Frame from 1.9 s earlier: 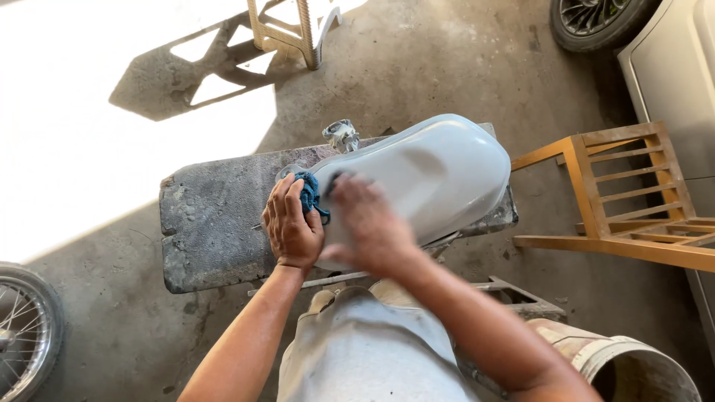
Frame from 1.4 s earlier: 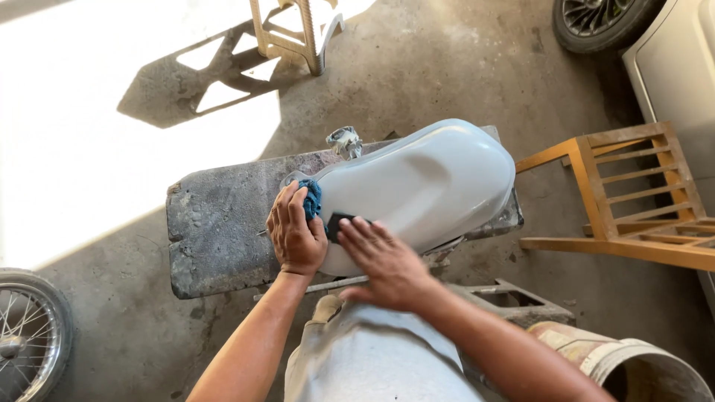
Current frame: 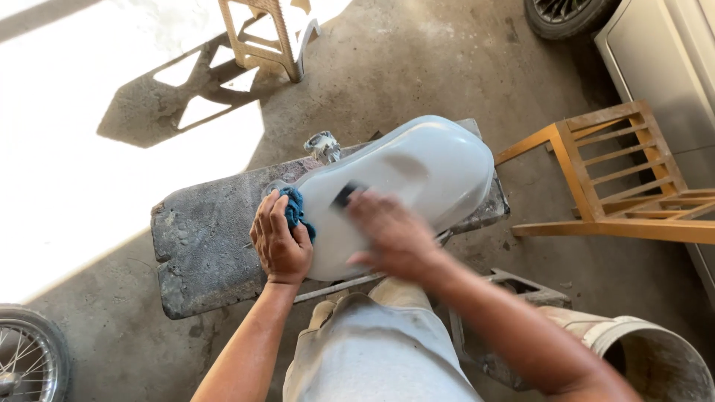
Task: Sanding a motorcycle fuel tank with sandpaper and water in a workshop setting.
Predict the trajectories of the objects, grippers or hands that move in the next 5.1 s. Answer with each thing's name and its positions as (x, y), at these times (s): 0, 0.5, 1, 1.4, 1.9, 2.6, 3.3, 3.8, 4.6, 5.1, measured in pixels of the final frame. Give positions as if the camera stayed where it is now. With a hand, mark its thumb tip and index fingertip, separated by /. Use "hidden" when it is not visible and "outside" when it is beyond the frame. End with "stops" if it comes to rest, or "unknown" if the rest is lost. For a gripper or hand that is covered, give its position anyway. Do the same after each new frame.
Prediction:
black sandpaper pad: (349, 195) (450, 161) (459, 150) (456, 142) (386, 171) (419, 136) (483, 178) (507, 194) (499, 229) (505, 289)
blue cloth rag: (294, 209) (290, 210) (289, 212) (288, 211) (289, 210) (294, 212) (368, 173) (437, 166) (366, 224) (451, 167)
left hand: (297, 223)/(285, 197) (297, 221)/(283, 195) (295, 224)/(282, 199) (296, 225)/(283, 199) (296, 224)/(284, 198) (299, 225)/(286, 198) (389, 197)/(380, 158) (449, 156)/(454, 131) (387, 247)/(392, 221) (475, 205)/(479, 191)
right hand: (353, 262)/(357, 201) (433, 213)/(454, 170) (436, 191)/(462, 147) (432, 184)/(459, 140) (384, 214)/(404, 159) (391, 182)/(416, 134) (475, 194)/(489, 168) (513, 200)/(510, 189) (506, 235)/(503, 224) (511, 299)/(509, 285)

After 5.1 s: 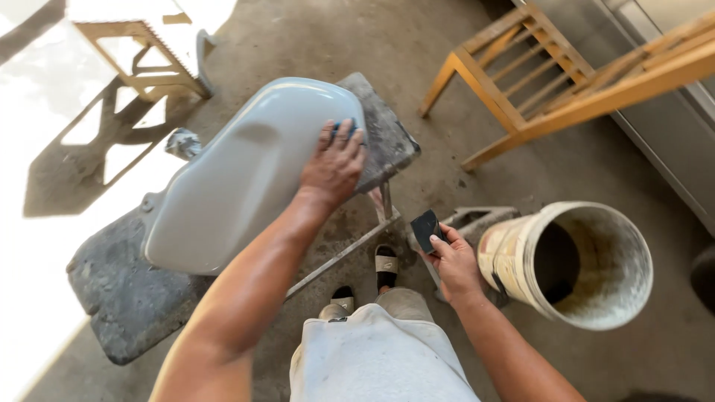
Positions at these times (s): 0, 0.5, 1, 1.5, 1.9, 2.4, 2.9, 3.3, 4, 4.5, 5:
black sandpaper pad: (427, 230) (535, 282) (616, 302) (541, 278) (540, 276) (527, 268) (582, 287) (575, 285) (583, 286) (579, 300) (553, 299)
blue cloth rag: (342, 134) (470, 257) (560, 262) (555, 266) (526, 274) (641, 296) (612, 286) (599, 288) (611, 287) (605, 282) (570, 298)
left hand: (356, 161)/(357, 147) (502, 236)/(502, 230) (600, 288)/(581, 256) (540, 278)/(539, 280) (539, 277)/(539, 278) (527, 269)/(530, 264) (587, 290)/(591, 288) (575, 288)/(576, 280) (582, 288)/(584, 281) (575, 296)/(580, 292) (550, 296)/(550, 288)
right hand: (434, 237)/(431, 224) (545, 287)/(544, 279) (630, 309)/(630, 304) (543, 286)/(546, 272) (497, 289)/(496, 272) (650, 310)/(642, 302) (610, 266)/(604, 270) (621, 266)/(599, 266) (634, 252)/(613, 266) (612, 258)/(600, 276) (560, 280)/(565, 294)

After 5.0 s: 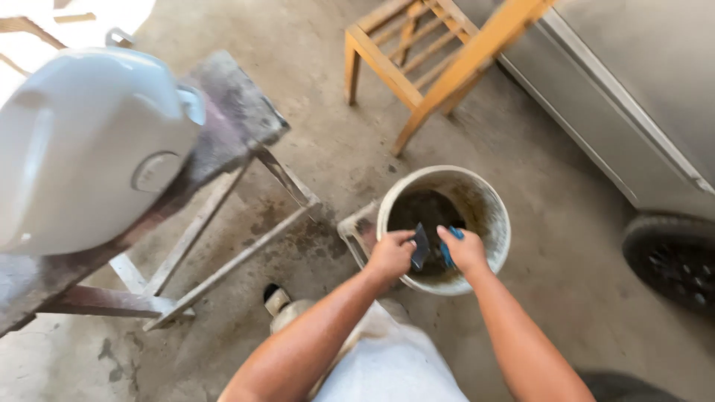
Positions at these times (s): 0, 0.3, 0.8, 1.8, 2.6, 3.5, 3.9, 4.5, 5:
black sandpaper pad: (419, 246) (364, 228) (233, 233) (68, 250) (75, 278) (79, 270) (45, 296) (59, 138) (53, 148)
blue cloth rag: (449, 247) (423, 215) (296, 186) (100, 96) (97, 100) (53, 131) (6, 214) (89, 77) (84, 69)
left hand: (414, 242)/(419, 236) (359, 227)/(365, 216) (227, 235)/(234, 224) (63, 261)/(60, 251) (73, 286)/(62, 281) (75, 281)/(71, 272) (40, 308)/(36, 300) (83, 142)/(79, 137) (65, 163)/(68, 161)
right hand: (440, 230)/(447, 244) (418, 226)/(426, 202) (299, 168)/(298, 161) (121, 146)/(98, 110) (111, 130)/(100, 107) (68, 158)/(62, 146) (50, 224)/(37, 224) (115, 97)/(94, 87) (117, 87)/(92, 79)

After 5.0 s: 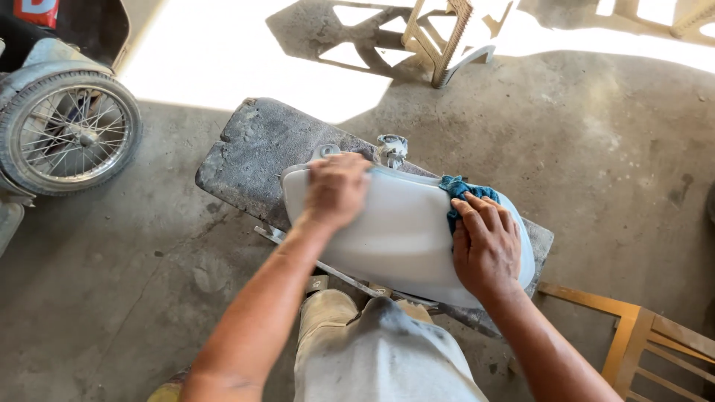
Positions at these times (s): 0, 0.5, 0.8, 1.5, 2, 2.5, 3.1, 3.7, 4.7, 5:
black sandpaper pad: (369, 161) (358, 159) (426, 201) (328, 175) (403, 189) (384, 202) (362, 218) (367, 232) (297, 188) (327, 216)
blue cloth rag: (464, 193) (468, 192) (464, 193) (464, 192) (459, 196) (456, 198) (455, 193) (449, 190) (452, 188) (450, 182)
left hand: (361, 171)/(362, 166) (357, 172)/(362, 161) (425, 230)/(428, 207) (331, 195)/(330, 178) (402, 209)/(411, 190) (431, 234)/(438, 213) (353, 243)/(363, 227) (366, 257)/(368, 237) (300, 215)/(304, 188) (324, 280)/(331, 225)
right hand: (459, 223)/(456, 200) (463, 220)/(461, 198) (459, 220)/(458, 199) (464, 218)/(461, 199) (467, 219)/(463, 200) (468, 218)/(462, 199) (462, 216)/(457, 199) (460, 213)/(455, 197) (461, 213)/(459, 196) (460, 204)/(458, 190)

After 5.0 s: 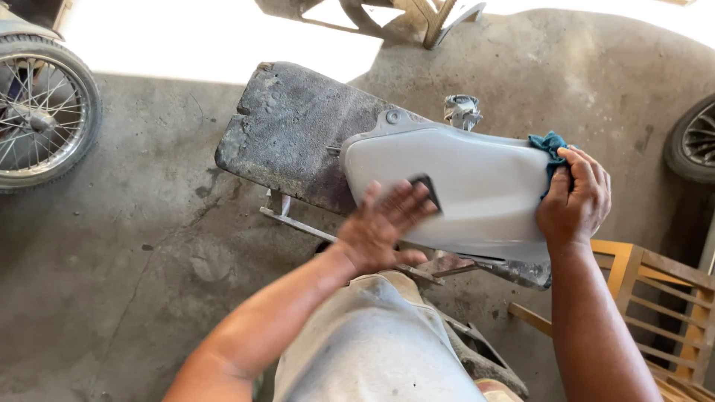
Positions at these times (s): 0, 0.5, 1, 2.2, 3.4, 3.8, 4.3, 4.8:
black sandpaper pad: (421, 195) (397, 157) (447, 148) (393, 156) (362, 145) (373, 144) (404, 141) (469, 148)
blue cloth rag: (551, 150) (559, 150) (569, 157) (564, 155) (550, 152) stops
left hand: (423, 262)/(430, 204) (434, 217)/(408, 156) (491, 198)/(454, 148) (430, 190)/(399, 154) (402, 167)/(362, 137) (396, 162)/(370, 133) (403, 152)/(393, 132) (476, 184)/(455, 138)
right hand: (564, 172)/(560, 157) (571, 168)/(570, 152) (586, 169)/(581, 152) (575, 172)/(572, 151) (560, 174)/(558, 158) stops

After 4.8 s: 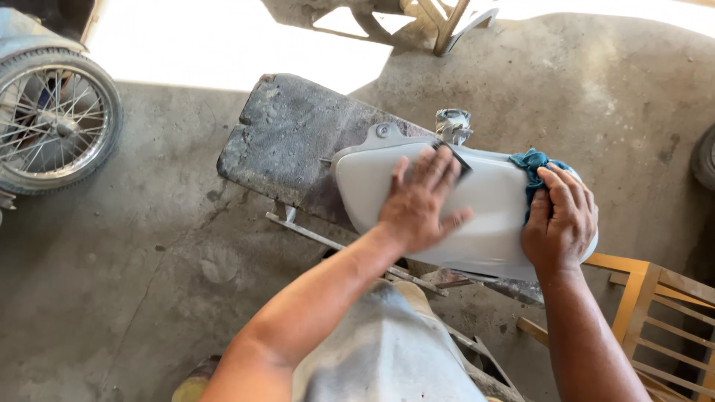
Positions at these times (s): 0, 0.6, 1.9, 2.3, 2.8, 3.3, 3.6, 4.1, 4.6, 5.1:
black sandpaper pad: (451, 162) (430, 165) (508, 216) (387, 179) (395, 224) (355, 182) (363, 216) (406, 155) (385, 156) (375, 154)
blue cloth rag: (533, 168) (541, 168) (540, 167) (537, 167) (537, 167) (536, 167) (537, 166) (538, 167) (543, 168) (548, 170)
left hand: (457, 198)/(437, 151) (443, 234)/(437, 172) (500, 297)/(509, 233) (418, 242)/(398, 183) (411, 289)/(402, 228) (384, 224)/(361, 179) (389, 267)/(368, 216) (427, 211)/(418, 156) (430, 205)/(408, 146) (425, 202)/(389, 154)
right hand: (541, 190)/(541, 175) (547, 188)/(549, 171) (550, 186)/(548, 170) (546, 187)/(546, 171) (548, 188)/(547, 173) (546, 189)/(545, 175) (547, 186)/(545, 173) (548, 188)/(548, 170) (556, 188)/(554, 168) (560, 187)/(556, 167)

